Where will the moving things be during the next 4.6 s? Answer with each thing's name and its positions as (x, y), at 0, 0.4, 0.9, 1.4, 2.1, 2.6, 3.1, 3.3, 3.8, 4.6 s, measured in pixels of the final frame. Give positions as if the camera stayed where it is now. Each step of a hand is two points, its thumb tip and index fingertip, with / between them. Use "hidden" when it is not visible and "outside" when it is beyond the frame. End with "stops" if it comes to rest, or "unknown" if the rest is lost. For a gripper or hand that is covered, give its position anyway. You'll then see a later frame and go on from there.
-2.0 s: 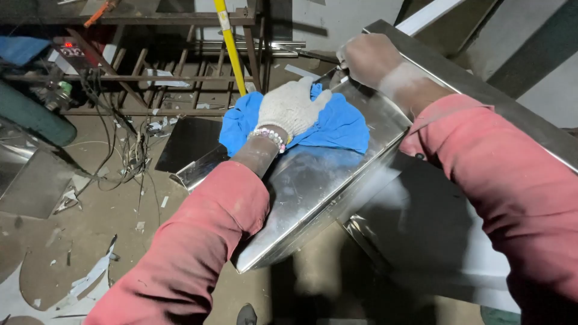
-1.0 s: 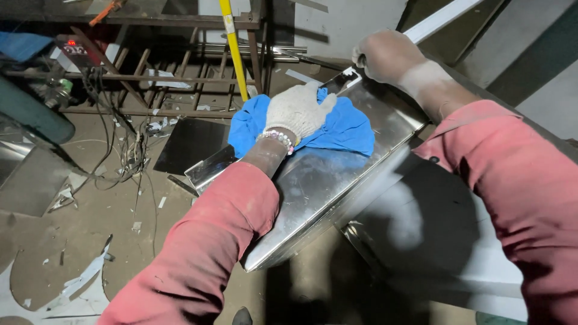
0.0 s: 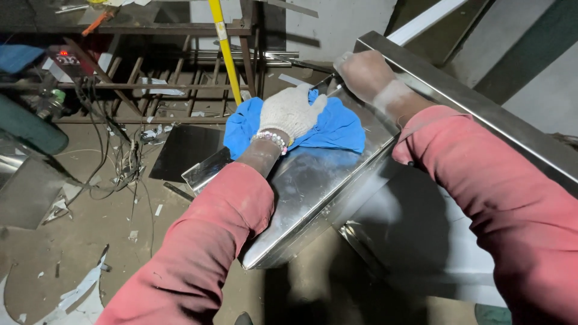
blue cloth: (304, 125) (305, 128) (304, 129) (302, 128) (304, 129) (303, 127) (304, 126) (303, 125) (308, 121) (316, 116)
left hand: (323, 94)/(308, 91) (322, 95)/(307, 102) (322, 95)/(308, 100) (320, 94)/(307, 88) (321, 96)/(307, 89) (320, 95)/(307, 90) (319, 93)/(315, 96) (317, 94)/(320, 98) (318, 91)/(321, 89) (320, 88)/(320, 87)
right hand: (345, 60)/(340, 88) (361, 72)/(355, 74) (361, 64)/(351, 67) (358, 71)/(348, 81) (354, 71)/(349, 77) (347, 74)/(344, 85) (333, 80)/(349, 77) (347, 73)/(350, 76) (339, 77)/(345, 73) (340, 75)/(341, 70)

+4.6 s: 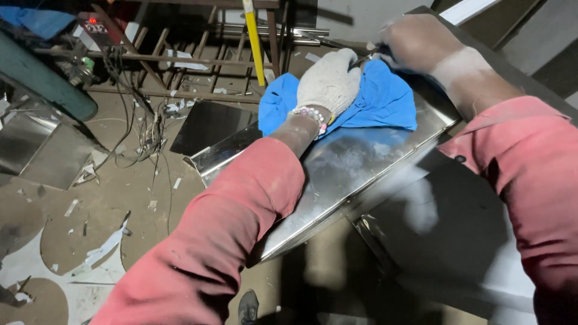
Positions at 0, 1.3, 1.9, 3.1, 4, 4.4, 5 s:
blue cloth: (345, 101) (346, 120) stops
left hand: (355, 68)/(353, 68) (385, 95)/(366, 107) (384, 97)/(369, 107) (387, 97)/(367, 104) (386, 95)/(365, 105) stops
right hand: (378, 54)/(380, 48) (380, 58)/(379, 64) (378, 67)/(379, 71) (384, 65)/(382, 67) (380, 64)/(383, 69) (380, 50)/(386, 51) (375, 49)/(386, 51)

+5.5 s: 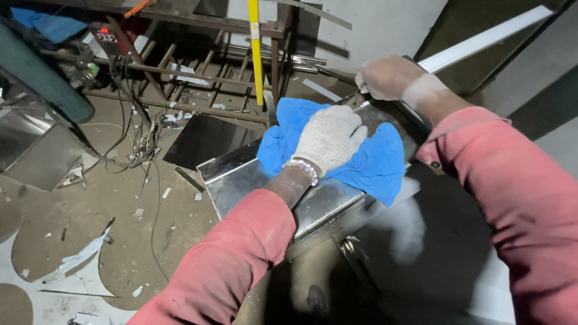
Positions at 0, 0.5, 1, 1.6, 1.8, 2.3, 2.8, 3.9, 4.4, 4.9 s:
right hand: (373, 86)/(370, 97) (376, 90)/(375, 100) (389, 83)/(363, 86) (361, 96)/(374, 95) (361, 94)/(373, 95) (389, 80)/(380, 86) (372, 87)/(378, 98) (376, 87)/(375, 98) (370, 90)/(362, 92) (388, 94)/(379, 99)

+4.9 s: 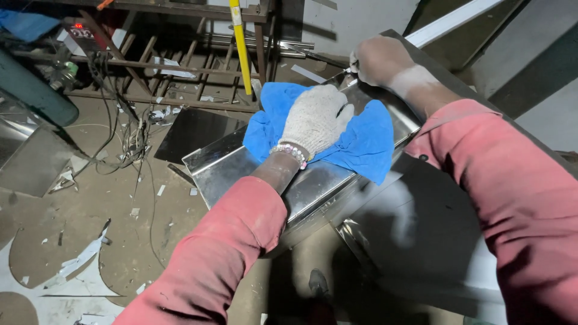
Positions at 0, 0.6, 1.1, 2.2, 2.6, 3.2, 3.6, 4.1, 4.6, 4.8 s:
left hand: (348, 105)/(333, 121) (350, 105)/(333, 122) (347, 104)/(333, 121) (350, 104)/(335, 121) (348, 102)/(332, 121) (352, 103)/(334, 121) (352, 105)/(334, 122) (352, 106)/(335, 123) (331, 71)/(330, 86) (355, 77)/(344, 86)
right hand: (376, 70)/(368, 75) (345, 76)/(363, 72) (369, 65)/(363, 78) (355, 51)/(368, 59) (367, 65)/(354, 72) (355, 65)/(363, 73) (361, 66)/(364, 75) (365, 67)/(363, 77) (353, 106)/(349, 109) (360, 113)/(346, 99)

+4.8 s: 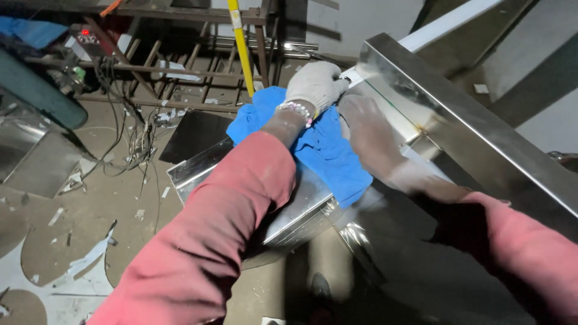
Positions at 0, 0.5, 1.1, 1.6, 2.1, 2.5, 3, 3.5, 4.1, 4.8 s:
left hand: (345, 83)/(334, 92) (343, 79)/(332, 81) (351, 80)/(326, 84) (340, 77)/(334, 82) (339, 78)/(338, 91) (345, 71)/(334, 83) (344, 75)/(336, 87) (347, 77)/(339, 75) (344, 73)/(342, 76) (337, 59)/(336, 63)
right hand: (349, 121)/(335, 106) (353, 126)/(341, 123) (344, 123)/(343, 122) (347, 126)/(344, 119) (349, 125)/(345, 124) stops

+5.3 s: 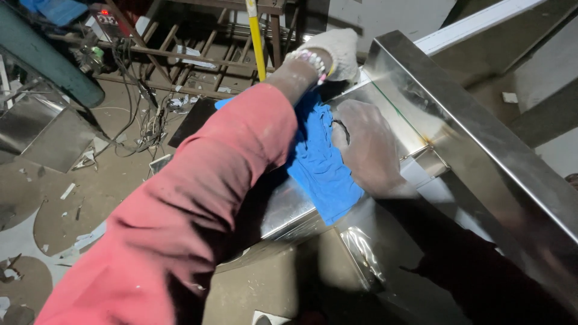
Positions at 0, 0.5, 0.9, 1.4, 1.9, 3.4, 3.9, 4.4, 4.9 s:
blue cloth: (307, 149) (307, 149) (300, 153) (296, 151) stops
left hand: (352, 79)/(345, 61) (339, 60)/(335, 65) (326, 99)/(305, 101) (318, 97)/(301, 105) stops
right hand: (341, 128)/(340, 129) (340, 129)/(335, 125) (332, 113)/(337, 107) (346, 73)/(348, 69) (341, 81)/(354, 68) (359, 67)/(346, 75) (353, 65)/(347, 77) (355, 66)/(353, 78) (355, 69)/(347, 77)

